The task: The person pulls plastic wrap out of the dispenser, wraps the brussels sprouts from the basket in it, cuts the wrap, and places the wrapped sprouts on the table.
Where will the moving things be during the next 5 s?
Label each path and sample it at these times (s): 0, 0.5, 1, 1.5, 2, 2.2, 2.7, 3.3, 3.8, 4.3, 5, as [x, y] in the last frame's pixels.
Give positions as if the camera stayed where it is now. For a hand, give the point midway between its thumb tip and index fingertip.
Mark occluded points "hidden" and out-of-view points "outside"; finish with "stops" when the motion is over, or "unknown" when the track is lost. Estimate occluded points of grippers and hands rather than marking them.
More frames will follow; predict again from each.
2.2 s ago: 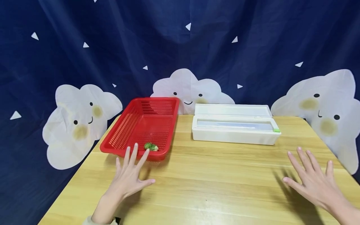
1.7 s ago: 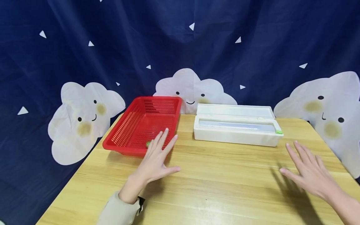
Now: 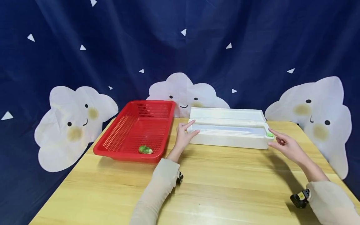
clear plastic wrap: [229, 131] [229, 131] [229, 131] [228, 130] [227, 129] [228, 128] [227, 127] [228, 127] [229, 124] [229, 122] [230, 119]
left hand: [197, 125] [200, 123] [199, 126] [196, 124] [196, 121] [196, 121] [196, 120] [196, 120] [196, 118] [195, 114] [195, 109]
right hand: [269, 137] [266, 132] [262, 131] [261, 131] [260, 131] [261, 129] [258, 130] [259, 127] [262, 123] [264, 118] [267, 110]

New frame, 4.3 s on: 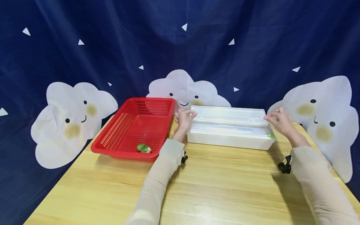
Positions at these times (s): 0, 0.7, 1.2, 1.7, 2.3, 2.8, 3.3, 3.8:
clear plastic wrap: [230, 122] [231, 118] [232, 117] [232, 115] [233, 112] [233, 108] [234, 106] [235, 101]
left hand: [196, 113] [195, 107] [195, 103] [194, 99] [194, 93] [194, 87] [194, 82] [194, 77]
right hand: [266, 118] [269, 110] [271, 107] [274, 101] [276, 95] [280, 90] [282, 84] [285, 78]

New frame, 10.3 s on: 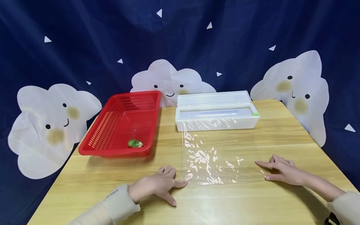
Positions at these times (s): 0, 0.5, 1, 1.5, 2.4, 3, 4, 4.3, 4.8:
left hand: [181, 196] [178, 198] [167, 181] [137, 139] [131, 135] [133, 140] [133, 144] [133, 143] [133, 137]

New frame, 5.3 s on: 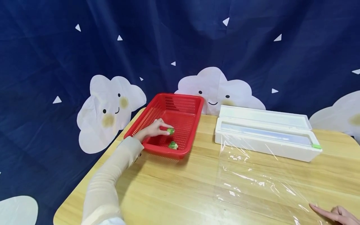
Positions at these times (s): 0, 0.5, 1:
green brussels sprout: [170, 131] [175, 120] [192, 126]
left hand: [170, 131] [174, 120] [191, 125]

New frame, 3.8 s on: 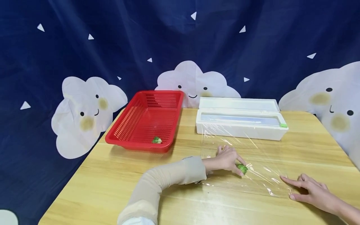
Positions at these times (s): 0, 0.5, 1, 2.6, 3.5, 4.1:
left hand: [245, 173] [236, 165] [206, 177] [199, 183] [200, 178] [201, 171]
right hand: [284, 186] [284, 186] [284, 185] [293, 187] [287, 194] [289, 184]

